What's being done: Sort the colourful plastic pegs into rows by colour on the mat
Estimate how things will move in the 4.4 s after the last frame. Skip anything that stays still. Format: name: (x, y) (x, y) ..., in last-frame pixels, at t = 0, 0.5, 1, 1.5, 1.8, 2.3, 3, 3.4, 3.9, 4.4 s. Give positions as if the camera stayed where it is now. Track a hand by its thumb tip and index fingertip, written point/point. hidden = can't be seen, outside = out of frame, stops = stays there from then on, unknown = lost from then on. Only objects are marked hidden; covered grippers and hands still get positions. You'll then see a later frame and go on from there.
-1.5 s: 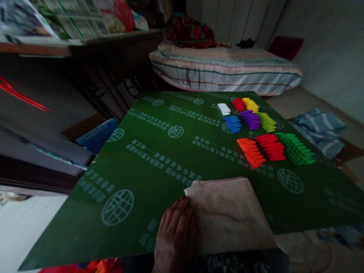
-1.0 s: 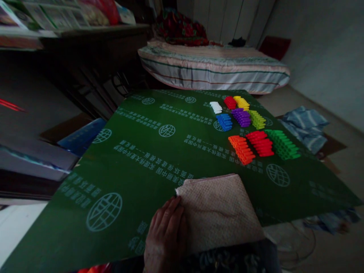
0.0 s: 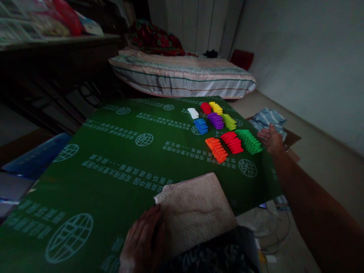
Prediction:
bunch of orange pegs: (216, 149) (216, 149) (216, 149) (214, 149) (201, 144) (168, 141) (168, 138) (167, 137) (158, 133) (159, 134)
large bunch of red pegs: (232, 142) (232, 142) (232, 142) (228, 144) (208, 146) (171, 149) (170, 141) stops
bunch of green pegs: (249, 141) (249, 141) (246, 141) (238, 141) (218, 145) (182, 155) (167, 161) (167, 161) (167, 161) hidden
bunch of blue pegs: (201, 126) (201, 126) (201, 126) (201, 126) (201, 126) (201, 126) (201, 126) (192, 130) (172, 137) (172, 137)
bunch of purple pegs: (215, 120) (215, 120) (215, 120) (215, 120) (215, 120) (215, 120) (215, 120) (201, 128) (185, 113) (185, 113)
bunch of lime pegs: (229, 121) (229, 121) (229, 121) (229, 121) (229, 121) (229, 121) (224, 122) (210, 131) (185, 149) (185, 149)
left hand: (160, 225)/(161, 212) (159, 226)/(161, 212) (178, 186)/(179, 174) (217, 163)/(205, 143) (208, 159)/(197, 139) (166, 146)/(165, 137) unknown
right hand: (272, 126)/(263, 131) (264, 128)/(256, 133) (258, 128)/(251, 133) (243, 131)/(237, 134) (222, 134)/(219, 135) (177, 136)/(176, 136) (226, 107)/(226, 112) (206, 117)/(204, 120) (188, 114)/(186, 113) unknown

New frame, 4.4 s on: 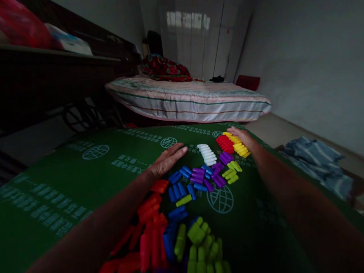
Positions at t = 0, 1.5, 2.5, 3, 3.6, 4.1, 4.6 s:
bunch of white pegs: (207, 154) outside hidden hidden hidden hidden hidden
left hand: (187, 149)/(184, 145) outside/(153, 252) unknown

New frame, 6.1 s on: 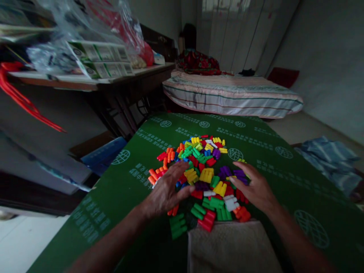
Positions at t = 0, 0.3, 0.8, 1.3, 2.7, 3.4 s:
pile of mixed colourful pegs: (200, 179) (202, 177) (198, 173) (198, 173) (194, 169) (195, 164)
left hand: (191, 188)/(190, 167) (182, 234)/(183, 195) (200, 208)/(195, 181) (208, 225)/(205, 191) (199, 204)/(195, 185) (199, 203)/(195, 185)
right hand: (232, 179)/(232, 166) (241, 207)/(242, 180) (213, 182)/(214, 163) (220, 207)/(219, 179) (219, 188)/(218, 176) (228, 169)/(221, 162)

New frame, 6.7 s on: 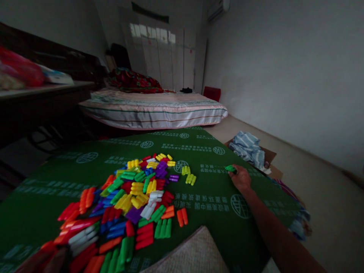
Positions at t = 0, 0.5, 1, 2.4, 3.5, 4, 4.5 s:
green plastic peg: hidden hidden hidden (202, 202) (235, 185) (237, 175) (237, 174)
right hand: (231, 172)/(232, 167) (231, 172)/(232, 167) (231, 172)/(234, 167) (199, 205)/(194, 204) (237, 189)/(233, 182) (240, 179)/(239, 170) (238, 178)/(240, 171)

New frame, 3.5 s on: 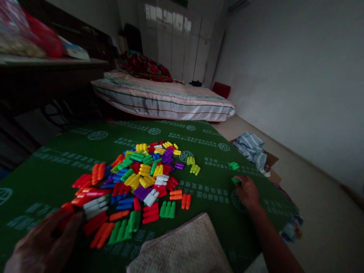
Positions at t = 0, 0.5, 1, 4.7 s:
green plastic peg: (236, 180) (238, 171) (238, 171) (238, 175)
right hand: (238, 184)/(233, 178) (240, 176)/(241, 168) (239, 175)/(242, 168) (241, 177)/(245, 170)

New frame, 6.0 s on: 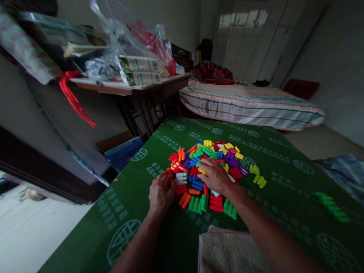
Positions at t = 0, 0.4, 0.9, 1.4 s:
left hand: (174, 180)/(174, 177) (182, 184)/(184, 174) (178, 184)/(180, 178) (179, 183)/(180, 177)
right hand: (200, 175)/(196, 167) (198, 179)/(199, 180) (198, 181)/(198, 182) (217, 186)/(214, 181)

